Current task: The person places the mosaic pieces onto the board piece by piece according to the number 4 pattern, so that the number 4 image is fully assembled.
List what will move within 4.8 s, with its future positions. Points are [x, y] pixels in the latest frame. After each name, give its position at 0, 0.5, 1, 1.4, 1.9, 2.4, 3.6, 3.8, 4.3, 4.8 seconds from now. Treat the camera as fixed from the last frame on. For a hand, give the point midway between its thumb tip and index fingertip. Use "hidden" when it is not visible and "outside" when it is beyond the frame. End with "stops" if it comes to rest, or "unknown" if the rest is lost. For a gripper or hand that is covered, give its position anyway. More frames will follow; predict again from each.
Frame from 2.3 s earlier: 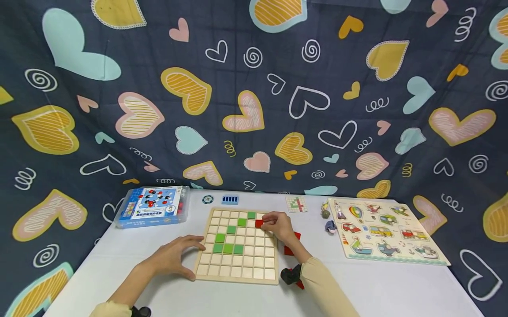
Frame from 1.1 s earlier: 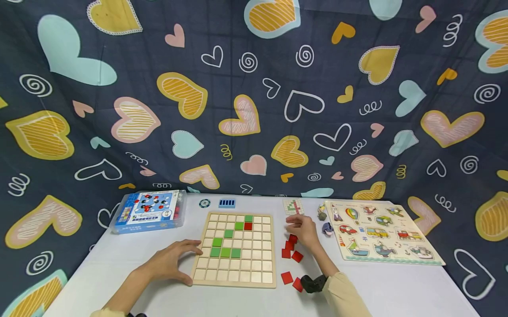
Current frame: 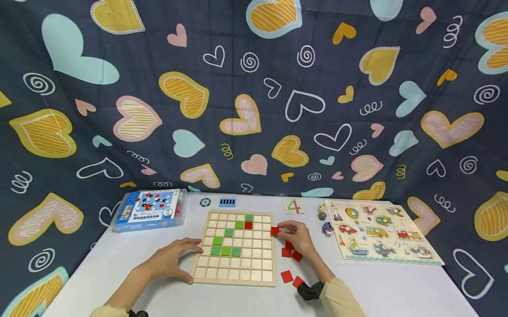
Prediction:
red square mosaic tile: [275, 231] [254, 232] [248, 233] stops
red square mosaic tile: [290, 245] [290, 245] [290, 245] [290, 245] [290, 245] [289, 242] [253, 244] [250, 242] stops
right hand: [275, 230] [254, 231] [248, 231] [268, 229] [288, 241] [288, 241] [253, 243] [249, 241] [251, 240] [290, 245]

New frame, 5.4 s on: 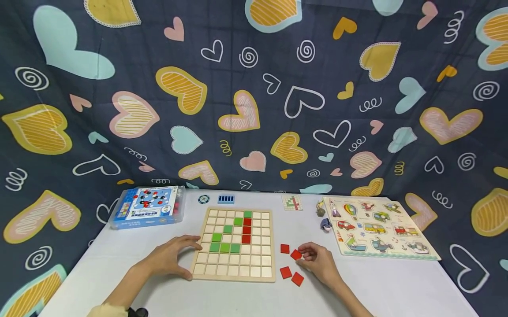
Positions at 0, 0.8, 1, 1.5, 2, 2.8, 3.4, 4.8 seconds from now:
red square mosaic tile: [296, 254] [289, 252] [281, 251] [256, 250] [249, 249] stops
red square mosaic tile: [285, 248] [285, 248] [285, 248] [285, 248] [285, 248] [285, 248] [283, 250] [255, 259]
right hand: [295, 256] [288, 251] [280, 250] [255, 249] [248, 247] [282, 246] [283, 250] [254, 257]

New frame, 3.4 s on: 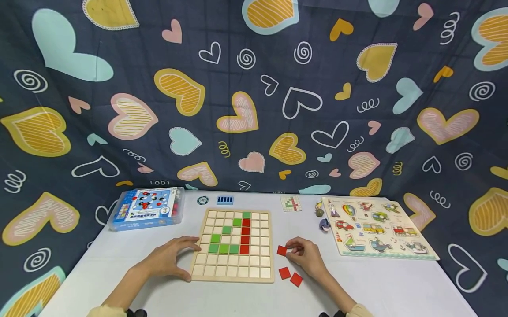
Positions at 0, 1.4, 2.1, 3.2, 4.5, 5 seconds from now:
red square mosaic tile: [282, 251] [253, 260] [244, 259] stops
red square mosaic tile: [296, 279] [296, 279] [296, 279] [295, 283] [268, 271] [248, 271]
right hand: [282, 251] [253, 258] [246, 258] [292, 282] [267, 271] [247, 272]

